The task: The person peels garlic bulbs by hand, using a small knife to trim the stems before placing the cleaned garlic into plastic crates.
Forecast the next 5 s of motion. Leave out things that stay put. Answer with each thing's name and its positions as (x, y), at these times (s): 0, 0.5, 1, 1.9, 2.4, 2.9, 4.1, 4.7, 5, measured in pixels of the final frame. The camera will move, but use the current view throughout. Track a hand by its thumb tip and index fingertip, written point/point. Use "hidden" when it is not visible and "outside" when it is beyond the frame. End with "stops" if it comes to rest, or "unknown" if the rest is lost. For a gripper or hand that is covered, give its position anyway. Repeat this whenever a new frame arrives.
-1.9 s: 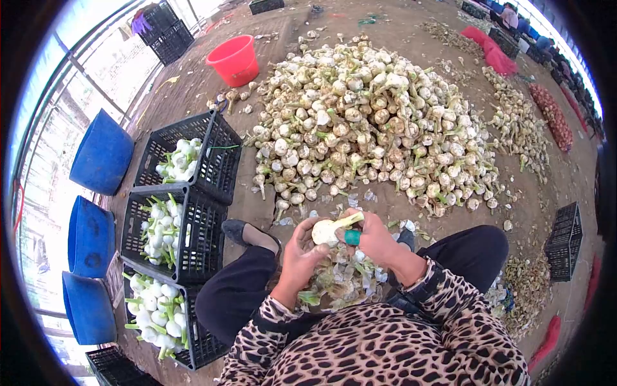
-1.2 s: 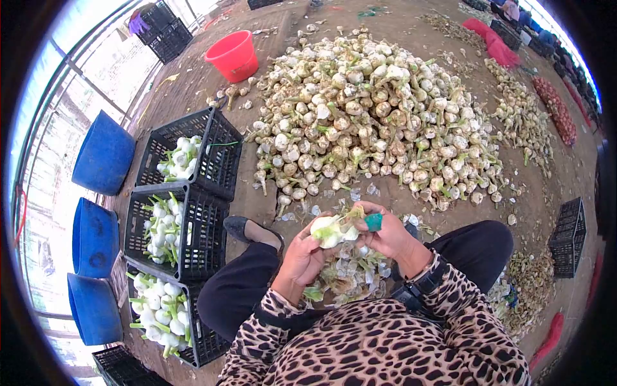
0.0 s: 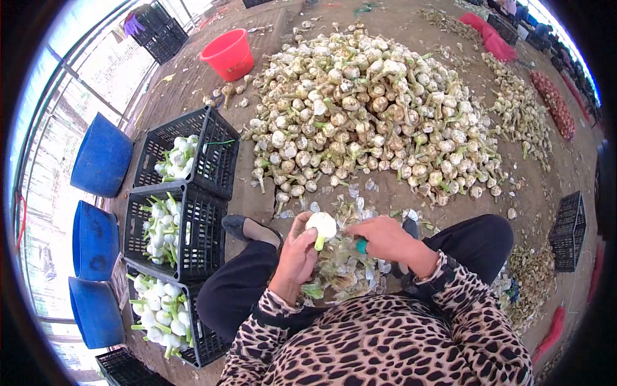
small knife with teal grip: (361, 245) (343, 241) (348, 207) (351, 175) (343, 198) (348, 225) (363, 225) (352, 239) (345, 225)
garlic bulb: (321, 227) (320, 230) (333, 245) hidden hidden hidden hidden hidden hidden
garlic bulb: hidden hidden hidden hidden (311, 203) (326, 225) (324, 226) (320, 222) (322, 227)
left hand: (313, 228)/(314, 213) (315, 228)/(321, 219) (338, 261)/(337, 230) (290, 207)/(293, 202) (308, 214)/(302, 207) (338, 244)/(317, 209) (305, 218)/(325, 214) (302, 215)/(318, 209) (305, 220)/(320, 210)
right hand: (357, 238)/(352, 220) (348, 236)/(337, 224) (368, 214)/(365, 204) (352, 172)/(351, 162) (331, 202)/(332, 201) (334, 217)/(331, 222) (347, 228)/(339, 223) (344, 230)/(341, 209) (334, 219)/(329, 209)

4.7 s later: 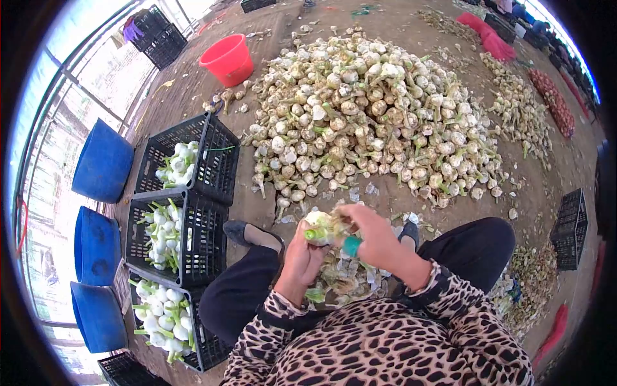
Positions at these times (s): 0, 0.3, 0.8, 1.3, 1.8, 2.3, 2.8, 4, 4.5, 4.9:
small knife with teal grip: (351, 245) (344, 231) (364, 246) (343, 242) (365, 230) (352, 248) (346, 249) (311, 215) (350, 226) (354, 230)
garlic bulb: (319, 228) (322, 233) (322, 232) (321, 237) (321, 238) (290, 223) (154, 153) hidden hidden hidden
garlic bulb: hidden hidden hidden hidden hidden hidden hidden (299, 200) (328, 227) (323, 231)
left hand: (302, 221)/(317, 215) (305, 226)/(320, 216) (308, 232)/(313, 216) (318, 234)/(320, 222) (334, 254)/(313, 216) (294, 225)/(295, 215) (208, 204)/(211, 197) (292, 216)/(293, 210) (338, 248)/(314, 217) (335, 253)/(310, 217)
right hand: (343, 236)/(340, 215) (333, 225)/(327, 216) (362, 240)/(351, 226) (344, 234)/(338, 224) (364, 231)/(357, 220) (346, 247)/(344, 242) (345, 250)/(340, 248) (303, 211)/(306, 186) (335, 218)/(334, 217) (339, 225)/(337, 223)

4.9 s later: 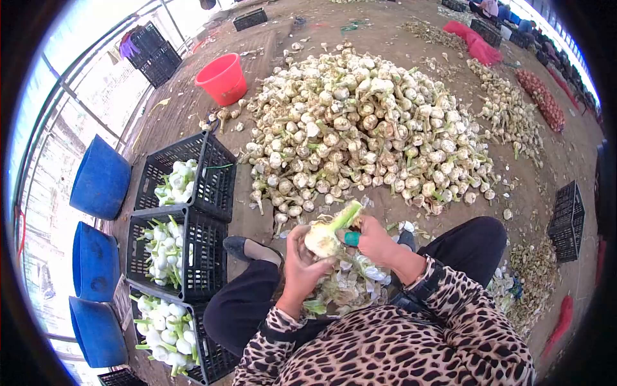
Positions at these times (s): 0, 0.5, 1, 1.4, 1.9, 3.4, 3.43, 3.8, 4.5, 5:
small knife with teal grip: (351, 237) (346, 242) (374, 240) (389, 232) (367, 263) (368, 245) (368, 245) (352, 243) (345, 257) (330, 240)
garlic bulb: (322, 239) (313, 239) (320, 244) (331, 258) (309, 241) (325, 250) (325, 249) (322, 248) hidden hidden
left hand: (334, 260)/(309, 227) (305, 240)/(310, 225) (309, 246)/(322, 228) (314, 261)/(333, 238) (291, 239)/(308, 227) (329, 262)/(319, 232) (329, 261)/(319, 233) (328, 262)/(315, 231) (254, 230)/(252, 222) (288, 229)/(287, 224)
right hand: (336, 233)/(335, 232) (332, 239)/(330, 236) (355, 238)/(343, 226) (382, 219)/(362, 215) (358, 252)/(354, 235) (373, 244)/(367, 241) (367, 244)/(360, 240) (342, 243)/(344, 239) (347, 258)/(341, 258) (296, 184)/(289, 180)

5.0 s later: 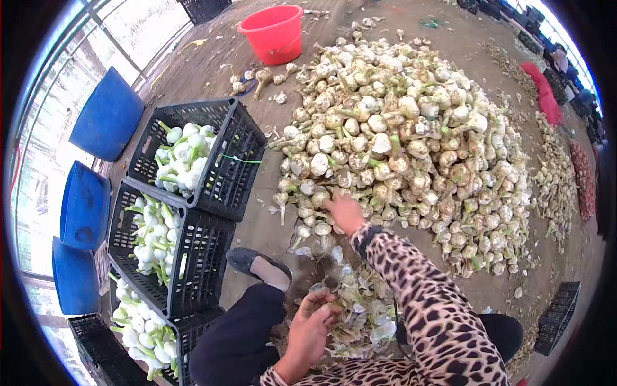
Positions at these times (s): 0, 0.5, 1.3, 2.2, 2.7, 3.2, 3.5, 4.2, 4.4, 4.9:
small knife with teal grip: (363, 304) (357, 289) (396, 362) (403, 359) (452, 335) (464, 296) (397, 359) (401, 346) (397, 334) (399, 365)
garlic bulb: (322, 198) (343, 272) (372, 362) (373, 355) (377, 371) (366, 367) (355, 347) (376, 361) stops
left hand: (326, 307)/(324, 294) (326, 310)/(325, 295) (374, 364)/(362, 351) (357, 352)/(372, 330) (363, 382)/(379, 343) (352, 368)/(373, 344) (335, 341)/(356, 329) (368, 369)/(376, 342) (376, 374)/(372, 336) (364, 357)/(368, 331)
right hand: (338, 208)/(330, 199) (349, 282)/(358, 262) (386, 359)/(382, 351) (391, 357)/(389, 348) (442, 330)/(435, 317) (463, 288)/(465, 278) (397, 356)/(395, 342) (404, 339)/(409, 332) (400, 328)/(407, 318) (392, 361)/(390, 345)

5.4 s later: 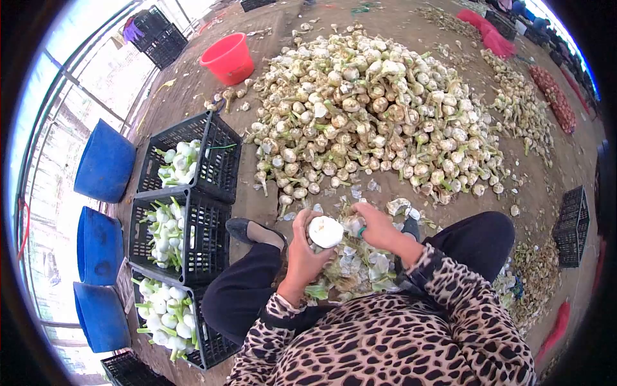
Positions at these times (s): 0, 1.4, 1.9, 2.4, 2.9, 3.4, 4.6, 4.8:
small knife with teal grip: (361, 231) (351, 251) (319, 185) (296, 177) (359, 226) (352, 232) (376, 222) (412, 180)
garlic bulb: (325, 232) (164, 154) hidden hidden hidden hidden hidden hidden
garlic bulb: hidden hidden hidden (286, 166) (323, 218) (329, 230) (331, 234) (325, 239)
left hand: (336, 246)/(308, 210) (165, 168)/(177, 158) (294, 210)/(290, 204) (282, 210)/(282, 204) (336, 231)/(312, 204) (344, 244)/(317, 218) (316, 229)/(338, 221) (310, 235)/(333, 223)
right hand: (361, 225)/(352, 211) (354, 250)/(344, 251) (320, 184)/(315, 173) (295, 176)/(291, 159) (344, 220)/(341, 219) (337, 227)/(337, 227) (359, 215)/(355, 214) (362, 204)/(357, 197)

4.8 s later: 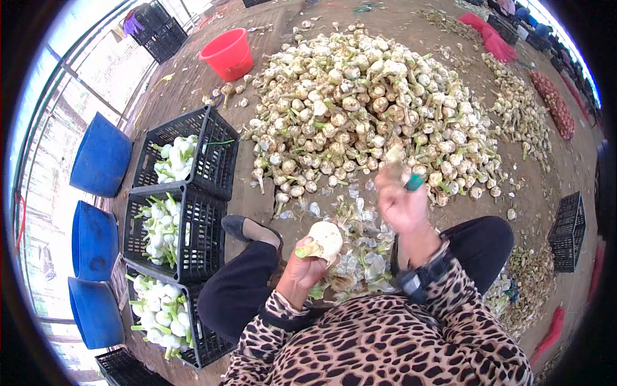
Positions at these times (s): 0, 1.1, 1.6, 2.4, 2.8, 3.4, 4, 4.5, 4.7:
small knife with teal grip: (414, 182) (371, 196) (338, 233) (350, 209) (334, 233) (345, 221) (346, 224) (368, 217) (355, 228)
garlic bulb: (324, 239) (328, 229) (311, 225) (319, 231) (310, 226) (328, 231) (325, 230) (309, 228) (320, 232)
left hand: (309, 235)/(332, 223) (315, 231)/(322, 219) (295, 219)/(310, 212) (313, 228)/(315, 219) (314, 227)/(305, 216) (333, 252)/(325, 219) (341, 247)/(308, 208) (323, 243)/(295, 207) (330, 247)/(306, 205)
right hand: (363, 205)/(357, 197) (370, 192)/(366, 177) (339, 227)/(329, 214) (349, 204)/(346, 194) (336, 229)/(331, 219) (349, 215)/(347, 207) (334, 220)/(333, 217) (357, 210)/(348, 200) (340, 225)/(331, 207)

